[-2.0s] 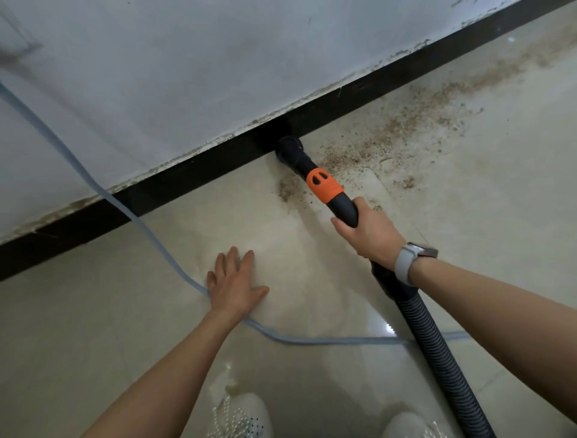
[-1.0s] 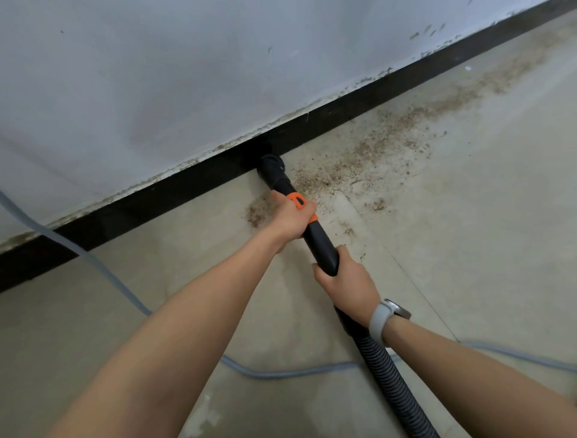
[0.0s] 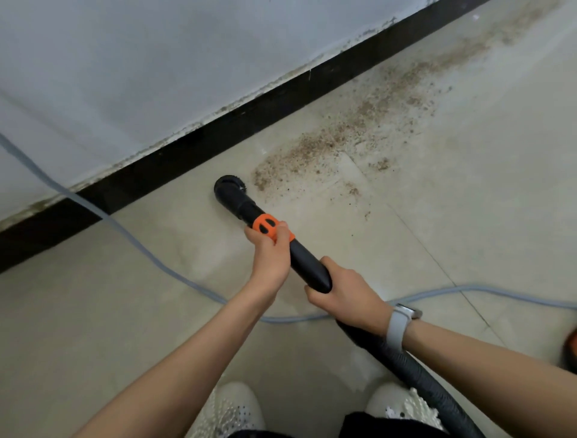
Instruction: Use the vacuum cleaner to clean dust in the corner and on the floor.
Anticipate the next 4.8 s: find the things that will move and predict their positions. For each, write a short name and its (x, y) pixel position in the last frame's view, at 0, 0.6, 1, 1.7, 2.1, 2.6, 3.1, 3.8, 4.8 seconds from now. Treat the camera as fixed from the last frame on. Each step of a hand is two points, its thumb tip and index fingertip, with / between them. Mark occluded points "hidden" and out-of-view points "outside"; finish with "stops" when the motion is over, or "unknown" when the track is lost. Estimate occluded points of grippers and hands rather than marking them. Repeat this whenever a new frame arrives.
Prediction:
black vacuum hose wand with orange collar and round brush: (272, 230) (320, 187) (305, 172) (346, 167) (304, 196) (267, 231) (271, 242) (330, 234) (356, 214)
left hand: (280, 224)/(259, 222) (331, 180)/(301, 182) (316, 167)/(288, 166) (358, 162)/(332, 157) (312, 189)/(276, 184) (274, 224)/(247, 215) (276, 230)/(268, 235) (337, 218)/(320, 225) (367, 201)/(347, 208)
right hand: (305, 287)/(320, 281) (336, 243)/(346, 242) (323, 227)/(334, 224) (351, 223)/(364, 224) (322, 258)/(333, 253) (287, 267)/(300, 259) (301, 292)/(321, 283) (350, 282)/(370, 283) (367, 262)/(384, 267)

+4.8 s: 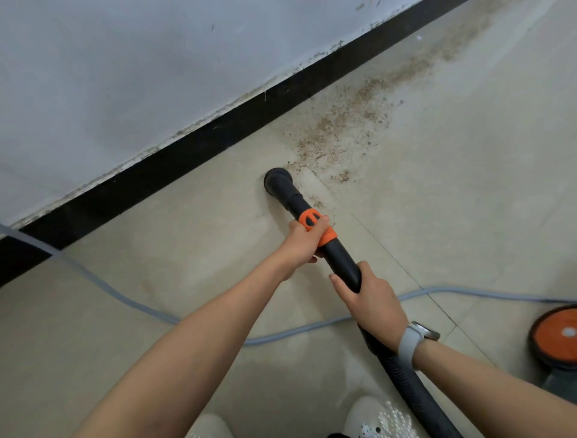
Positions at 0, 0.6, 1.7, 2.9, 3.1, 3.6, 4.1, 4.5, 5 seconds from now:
black vacuum hose wand with orange collar and round brush: (317, 227) (286, 243) (276, 220) (277, 223) (263, 234) (325, 232) (289, 269) (327, 251) (297, 268)
left hand: (326, 214)/(311, 221) (289, 231)/(277, 239) (264, 230)/(264, 234) (303, 263)/(318, 276) (292, 272)/(310, 285) (352, 273)/(362, 288) (330, 303)/(343, 304) (357, 292)/(367, 303) (322, 300)/(349, 309)
right hand: (330, 274)/(349, 277) (305, 291)/(327, 290) (278, 235)/(282, 233) (264, 209)/(271, 224) (248, 221)/(256, 236) (311, 216)/(315, 231) (269, 256)/(278, 268) (310, 234)/(316, 248) (279, 252)/(289, 265)

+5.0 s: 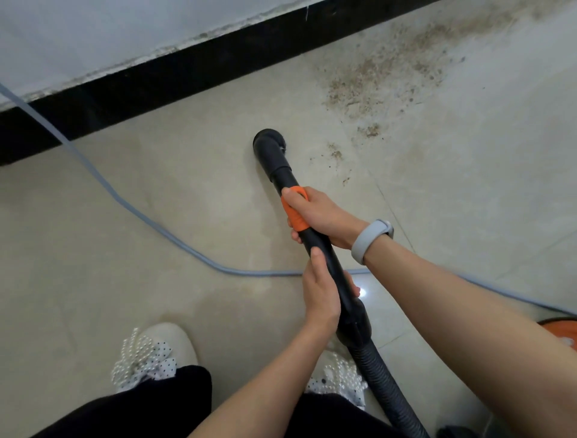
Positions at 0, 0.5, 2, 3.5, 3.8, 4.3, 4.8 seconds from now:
black vacuum hose wand with orange collar and round brush: (297, 209) (338, 195) (384, 240) (305, 180) (309, 185) (355, 112) (384, 69)
left hand: (315, 247)/(340, 262) (357, 241)/(360, 255) (400, 283)/(404, 299) (270, 150)/(272, 155) (259, 216)/(247, 184) (271, 216)/(259, 175) (276, 196)/(269, 158)
right hand: (282, 187)/(289, 203) (326, 172)/(326, 189) (370, 218)/(371, 234) (317, 231)/(327, 220) (326, 239)/(336, 234) (360, 167)/(368, 161) (375, 122)/(382, 120)

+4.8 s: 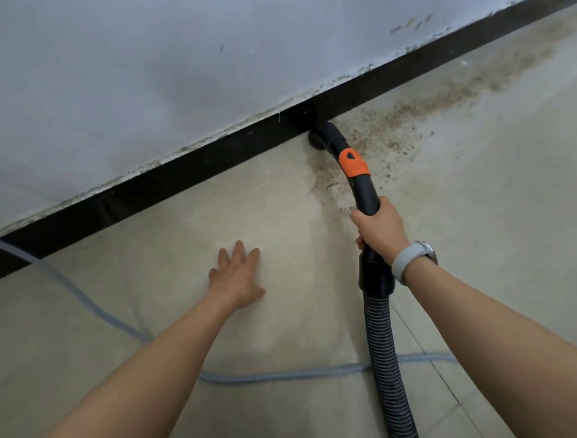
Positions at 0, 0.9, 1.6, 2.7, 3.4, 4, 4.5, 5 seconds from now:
black vacuum hose wand with orange collar and round brush: (353, 163) (377, 177) (353, 177) (341, 174) (411, 275) (378, 295) (436, 286) (420, 249)
left hand: (263, 286)/(254, 245) (283, 238)/(270, 213) (302, 257)/(269, 209) (288, 255)/(269, 210) (283, 256)/(267, 211) (283, 255)/(268, 212) (294, 259)/(283, 215) (313, 257)/(301, 212)
right hand: (352, 211)/(359, 207) (399, 227)/(406, 221) (337, 181)/(346, 166) (337, 177)/(338, 168) (395, 274)/(396, 249) (362, 292)/(364, 268) (419, 281)/(423, 261) (411, 246)/(419, 232)

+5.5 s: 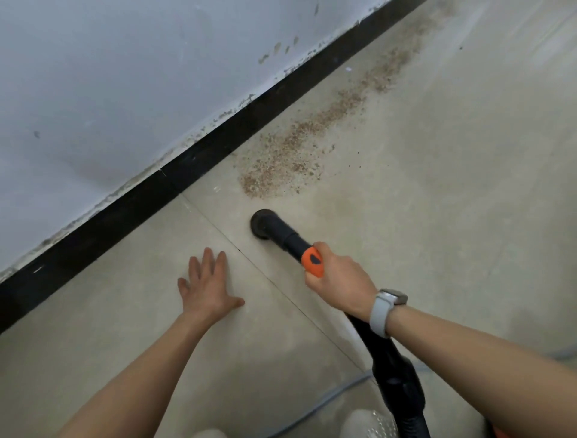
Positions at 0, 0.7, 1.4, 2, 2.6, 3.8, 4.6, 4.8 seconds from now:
black vacuum hose wand with orange collar and round brush: (318, 265) (327, 239) (307, 220) (287, 211) (271, 202) (336, 149) (339, 162) (310, 186)
left hand: (242, 295)/(218, 248) (243, 281)/(213, 235) (244, 282)/(199, 237) (244, 283)/(199, 235) (245, 283)/(200, 235) (243, 286)/(202, 233) stops
right hand: (310, 265)/(315, 245) (313, 243)/(316, 227) (297, 222)/(304, 205) (276, 214)/(281, 194) (262, 204)/(267, 181) (324, 155)/(330, 147) (329, 166)/(333, 158) (302, 188)/(305, 173)

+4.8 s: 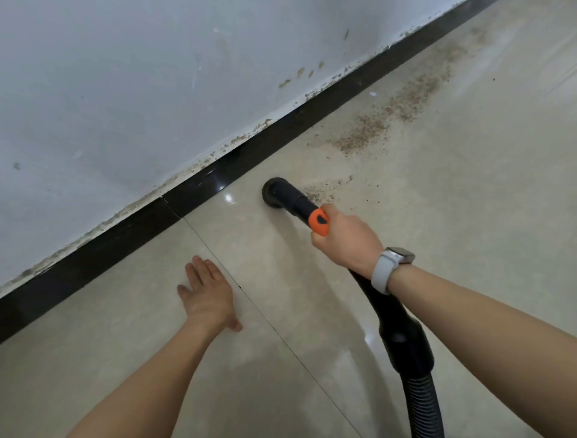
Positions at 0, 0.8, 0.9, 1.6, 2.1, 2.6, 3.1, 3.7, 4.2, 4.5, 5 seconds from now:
black vacuum hose wand with orange collar and round brush: (324, 225) (394, 229) (387, 230) (370, 249) (342, 205) (394, 243) (437, 231) (438, 178) (390, 146) (401, 148) (359, 173)
left hand: (239, 327)/(203, 260) (239, 326)/(202, 261) (239, 325)/(202, 260) (241, 324)/(204, 263) (240, 323)/(206, 262) (245, 306)/(209, 262) (298, 261)/(278, 240) (429, 138)/(394, 160) (376, 117)/(369, 136) (382, 124)/(377, 142) (339, 150)/(341, 163)
right hand: (316, 228)/(320, 210) (379, 233)/(387, 225) (373, 235)/(379, 225) (358, 252)/(366, 236) (334, 211)/(340, 201) (382, 250)/(387, 240) (428, 236)/(433, 231) (419, 174)/(433, 172) (401, 199)/(414, 195) (422, 185)/(435, 183) (393, 197)/(402, 191)

